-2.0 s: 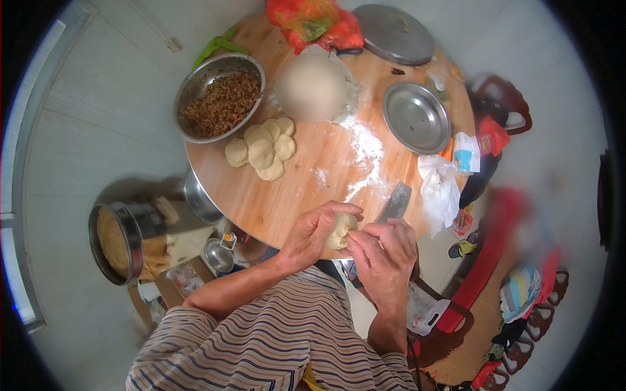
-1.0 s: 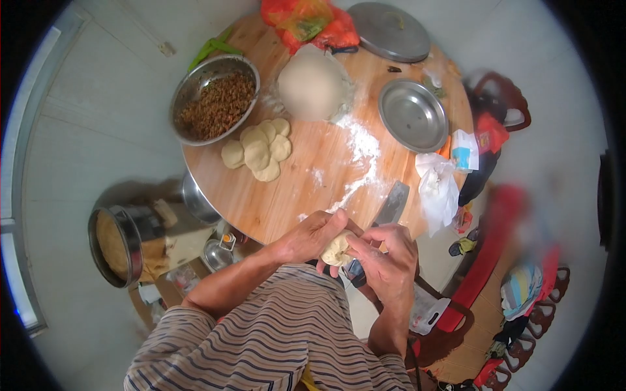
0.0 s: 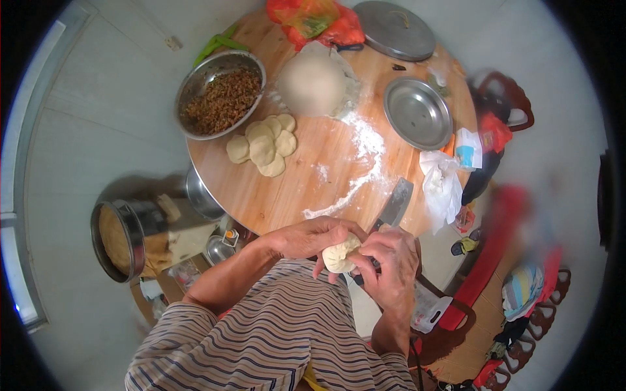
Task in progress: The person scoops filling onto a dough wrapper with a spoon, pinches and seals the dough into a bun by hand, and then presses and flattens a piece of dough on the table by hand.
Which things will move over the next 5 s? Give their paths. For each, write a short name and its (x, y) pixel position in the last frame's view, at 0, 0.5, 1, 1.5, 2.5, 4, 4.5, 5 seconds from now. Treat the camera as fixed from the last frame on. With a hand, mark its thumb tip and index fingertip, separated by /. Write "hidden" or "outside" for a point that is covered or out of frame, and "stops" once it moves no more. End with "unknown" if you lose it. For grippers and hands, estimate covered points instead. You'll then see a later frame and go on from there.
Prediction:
pleated dough bun: (340, 255) (340, 259) (331, 268) (342, 257) (336, 263) (341, 260) (344, 240) (342, 227)
left hand: (347, 227)/(365, 244) (338, 230)/(369, 248) (331, 244)/(362, 253) (328, 270)/(371, 246) (332, 233)/(359, 259) (340, 225)/(364, 259) (336, 199)/(362, 212) (334, 188)/(359, 202)
right hand: (352, 255)/(362, 248) (354, 260)/(355, 255) (346, 263)/(349, 257) (357, 256)/(357, 254) (349, 262)/(355, 251) (343, 270)/(357, 235) (325, 262)/(349, 214) (317, 241)/(348, 196)

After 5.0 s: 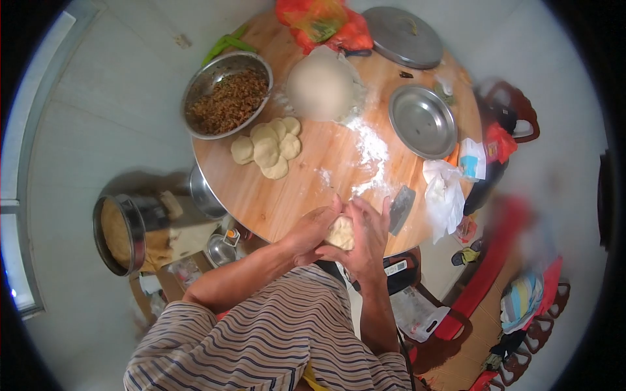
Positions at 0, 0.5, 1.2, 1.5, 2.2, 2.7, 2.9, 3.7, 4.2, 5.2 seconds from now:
pleated dough bun: (340, 233) (341, 225) (338, 229) (340, 231) (341, 234) (337, 234) (336, 230) (348, 222) (342, 191) (364, 138)
left hand: (334, 194)/(358, 209) (332, 192)/(356, 203) (328, 188)/(356, 205) (329, 198)/(357, 208) (326, 200)/(359, 208) (327, 201)/(349, 212) (321, 195)/(349, 200) (329, 195)/(357, 205) (323, 176)/(348, 179) (331, 136)/(343, 145)
right hand: (314, 246)/(347, 203) (316, 241)/(352, 193) (312, 255)/(342, 202) (312, 256)/(348, 199) (307, 253)/(341, 207) (302, 257)/(337, 202) (306, 260)/(350, 204) (321, 238)/(350, 200) (313, 205)/(355, 170) (353, 137)/(370, 131)

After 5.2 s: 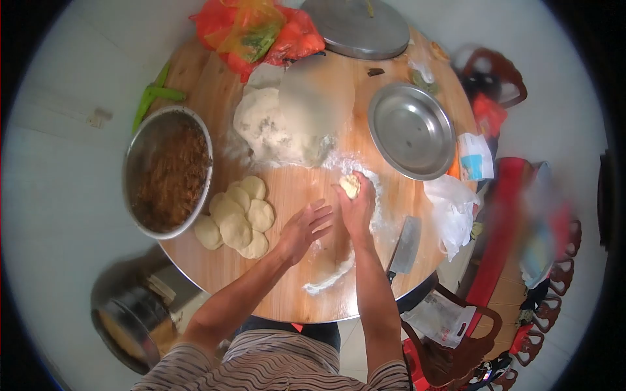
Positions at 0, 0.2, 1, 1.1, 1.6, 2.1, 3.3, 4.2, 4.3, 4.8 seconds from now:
pleated dough bun: (350, 185) (342, 161) (348, 161) stops
round flat dough piece: (236, 231) (236, 231) (236, 231) (236, 231) (236, 231) (234, 231) (301, 252) (302, 244) stops
left hand: (308, 204)/(325, 202) (300, 212)/(316, 210) (286, 237)/(298, 232) (284, 242)/(295, 236) (268, 276)/(275, 265) (223, 258)/(223, 251) (295, 252)/(297, 247) (308, 280)/(309, 258) stops
right hand: (336, 187)/(355, 172) (330, 166)/(348, 147) (341, 170)/(352, 150) (343, 172)/(353, 150) (293, 213)/(299, 193) (234, 238)/(240, 218) (304, 247)/(307, 238) (299, 192)/(305, 173) (282, 206)/(282, 187) (309, 191)/(321, 173)

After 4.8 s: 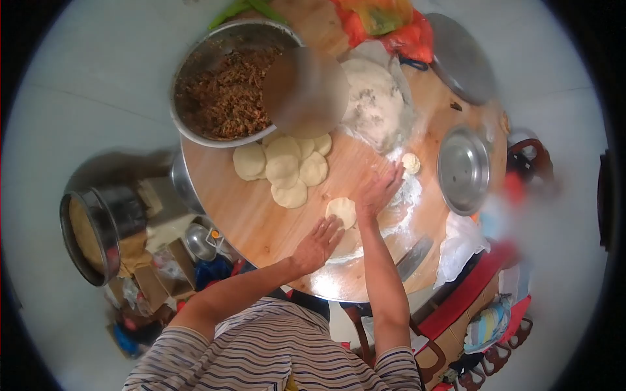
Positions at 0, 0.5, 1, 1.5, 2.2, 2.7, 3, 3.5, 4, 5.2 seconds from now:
round flat dough piece: (340, 213) (348, 215) (348, 225) (353, 222) (351, 223) (354, 215) (354, 217) (353, 217) (351, 223) (355, 218)
left hand: (329, 246)/(342, 227) (345, 207)/(347, 192) (347, 223)/(343, 214) (344, 257)/(354, 227) (345, 253)/(355, 228) (345, 247)/(358, 222) (342, 249)/(356, 222) (344, 246)/(356, 223) (349, 218)/(352, 203) (347, 254)/(358, 228)
right hand: (374, 171)/(395, 163) (378, 205)/(383, 203) (363, 215)/(366, 209) (363, 184)/(379, 169) (338, 176)/(351, 154) (379, 186)/(397, 176) (376, 181)/(391, 167) (393, 172)/(404, 166) (359, 225)/(364, 227) (389, 187)/(402, 176)

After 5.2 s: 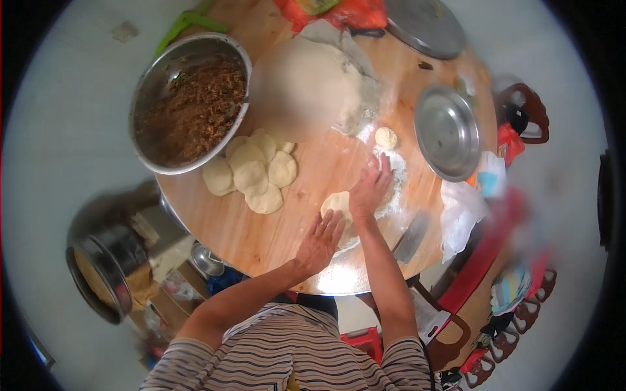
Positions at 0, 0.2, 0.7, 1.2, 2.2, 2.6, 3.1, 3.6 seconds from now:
round flat dough piece: (337, 209) (339, 210) (340, 214) (336, 211) (334, 213) (332, 212) (333, 223) (322, 209)
left hand: (337, 248)/(342, 220) (341, 249)/(345, 222) (332, 203)/(329, 189) (334, 245)/(338, 214) (329, 247)/(327, 217) (325, 245)/(339, 224) (316, 244)/(339, 228) (315, 231)/(323, 208)
right hand: (364, 169)/(375, 156) (352, 172)/(366, 155) (353, 209)/(358, 206) (349, 169)/(364, 154) (365, 153)/(381, 137) (348, 181)/(361, 163) (381, 203)/(390, 192) (354, 174)/(366, 159)

